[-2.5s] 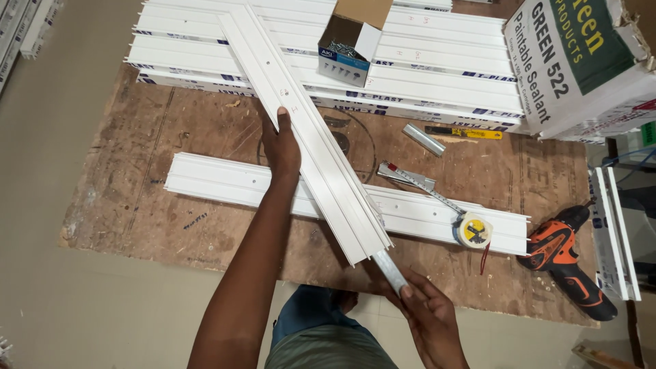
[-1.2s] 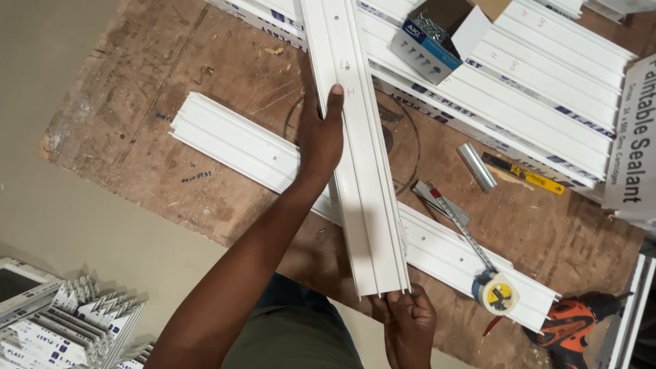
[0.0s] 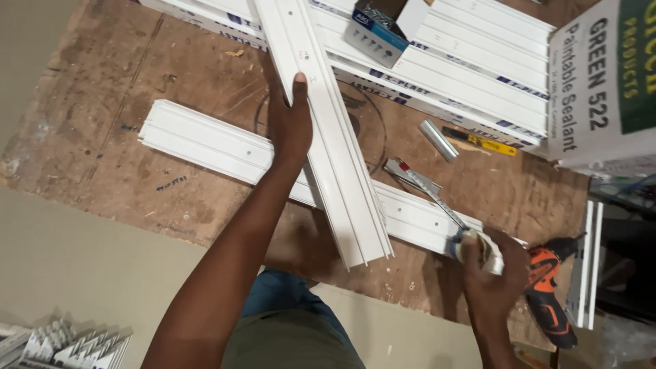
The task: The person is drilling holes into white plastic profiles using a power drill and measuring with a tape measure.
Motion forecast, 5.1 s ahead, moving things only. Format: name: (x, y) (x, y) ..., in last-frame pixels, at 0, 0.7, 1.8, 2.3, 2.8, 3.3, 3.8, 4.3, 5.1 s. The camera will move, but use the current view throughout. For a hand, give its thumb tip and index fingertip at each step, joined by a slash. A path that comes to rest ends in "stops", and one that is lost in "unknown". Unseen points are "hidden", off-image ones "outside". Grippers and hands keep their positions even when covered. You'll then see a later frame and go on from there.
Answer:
white plastic profile: (321, 115) (323, 104) (318, 88) (317, 90) (316, 89) (317, 91) (317, 93) (321, 102) (321, 101)
tape measure: (482, 252) (482, 300) outside outside outside (421, 360) (409, 330) (404, 304) (404, 295)
left hand: (302, 76)/(277, 64) (305, 72)/(274, 59) (307, 70)/(309, 61) (306, 70)/(307, 63) (306, 70)/(309, 64) (307, 71)/(308, 65) (306, 72)/(303, 64) (307, 75)/(298, 64) (310, 77)/(292, 63)
right hand: (474, 239)/(486, 236) (474, 284)/(480, 266) outside/(437, 360) outside/(436, 355) (429, 362)/(433, 343) (421, 348)/(423, 333) (409, 320)/(409, 305) (397, 295)/(398, 279) (394, 285)/(394, 271)

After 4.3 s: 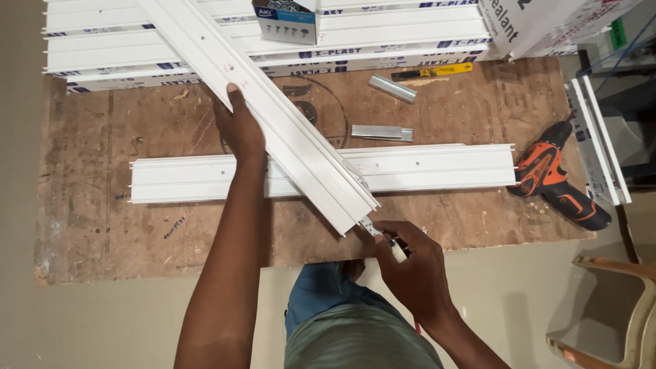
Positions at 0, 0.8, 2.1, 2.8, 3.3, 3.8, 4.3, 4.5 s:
tape measure: (397, 248) (395, 241) (440, 295) (449, 297) (395, 240) stops
left hand: (230, 86)/(223, 82) (234, 87)/(218, 83) (236, 87)/(212, 85) (294, 221)/(288, 215) (292, 218)/(291, 214) (266, 184)/(266, 174) (280, 150)/(283, 140) (290, 149)/(290, 140)
right hand: (380, 240)/(377, 226) (377, 233)/(372, 222) (420, 283)/(418, 268) (422, 286)/(418, 274) (372, 235)/(366, 224) (375, 230)/(367, 219) stops

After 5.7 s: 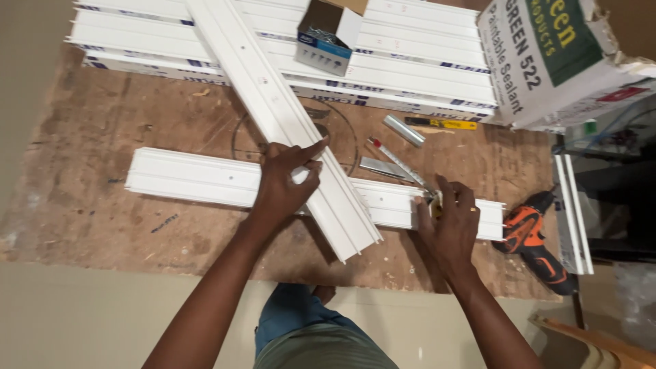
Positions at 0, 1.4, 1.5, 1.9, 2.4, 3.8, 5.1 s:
white plastic profile: (285, 123) (279, 123) (279, 123) (278, 123) (276, 120) (266, 127) (266, 127)
tape measure: (437, 204) (434, 219) stops
orange and black cordless drill: (531, 238) (408, 170) (394, 163) (381, 159) (347, 136) (341, 128) (338, 124)
left hand: (318, 173)/(325, 139) (314, 173)/(317, 141) (315, 172)/(317, 142) (314, 173)/(317, 141) (304, 173)/(307, 130) (337, 104)/(361, 107) (333, 98)/(360, 104)
right hand: (432, 203)/(448, 178) (395, 205)/(392, 147) (383, 198)/(379, 150) (372, 191)/(365, 152) (342, 176)/(340, 144) (336, 169)/(347, 140) (340, 166)/(352, 129)

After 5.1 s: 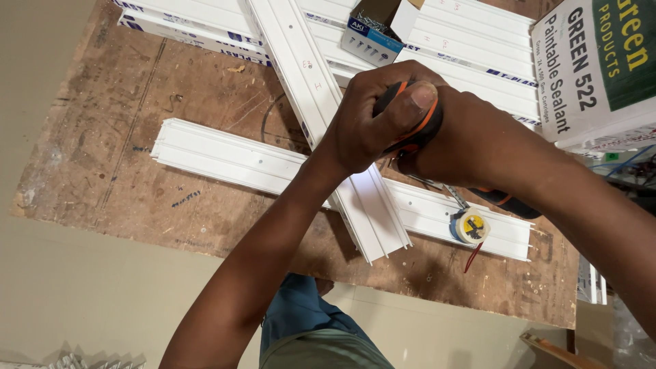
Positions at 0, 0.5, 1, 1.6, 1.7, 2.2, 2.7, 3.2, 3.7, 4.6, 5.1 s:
orange and black cordless drill: (412, 119) (409, 122) (408, 120) (405, 124) (404, 125) (383, 129) (387, 138) (396, 131) (472, 126) (443, 127) (415, 106)
left hand: (429, 92)/(441, 101) (421, 96)/(436, 105) (420, 93)/(433, 105) (417, 106)/(428, 106) (416, 108)/(428, 104) (235, 203)/(239, 201) (293, 223)/(296, 213) (302, 223)/(299, 215) (312, 248)/(305, 245) (351, 140)/(358, 115) (329, 142)/(350, 104)
right hand: (398, 163)/(414, 126) (397, 166)/(412, 125) (397, 165)/(409, 134) (393, 167)/(404, 128) (394, 168)/(401, 123) (391, 171)/(371, 140) (398, 177)/(363, 146) (411, 163)/(389, 133) (462, 172)/(459, 139) (420, 160)/(419, 125) (409, 145)/(406, 120)

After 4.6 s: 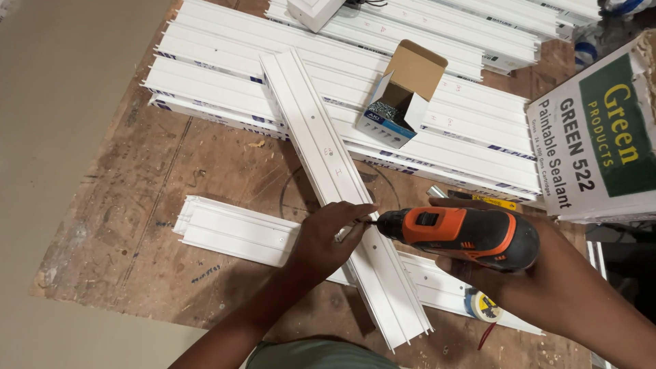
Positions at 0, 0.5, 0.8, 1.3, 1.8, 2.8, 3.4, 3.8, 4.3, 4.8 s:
orange and black cordless drill: (463, 235) (433, 206) (420, 200) (418, 197) (417, 183) (410, 183) (406, 180) (405, 180) (405, 183) (449, 182)
left hand: (366, 228)/(373, 205) (343, 224)/(364, 191) (335, 224)/(360, 183) (335, 221)/(356, 180) (419, 182)/(431, 130) (424, 185)/(428, 172) (420, 178)/(422, 166) (412, 177)/(420, 165) (419, 186)/(419, 168) (332, 154)/(329, 136)
right hand: (443, 271)/(437, 225) (430, 250)/(423, 217) (417, 239)/(416, 208) (414, 234)/(409, 203) (404, 224)/(410, 197) (410, 227)/(417, 192) (415, 226)/(416, 199) (413, 225)/(415, 197) (410, 223)/(416, 195) (436, 227)/(421, 188)

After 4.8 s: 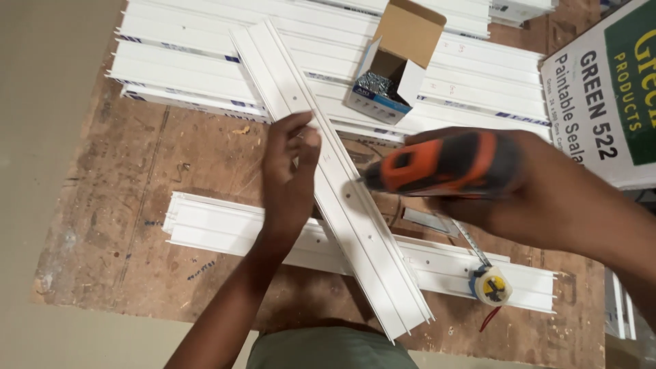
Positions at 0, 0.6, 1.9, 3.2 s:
white plastic profile: (330, 172) (330, 170) (253, 214) outside
orange and black cordless drill: (446, 167) (549, 229) (583, 248) hidden
left hand: (314, 139)/(313, 118) (309, 158)/(288, 154) (207, 200)/(316, 116) unknown
right hand: (433, 216)/(416, 172) (533, 238)/(553, 196) (496, 290)/(508, 265) outside

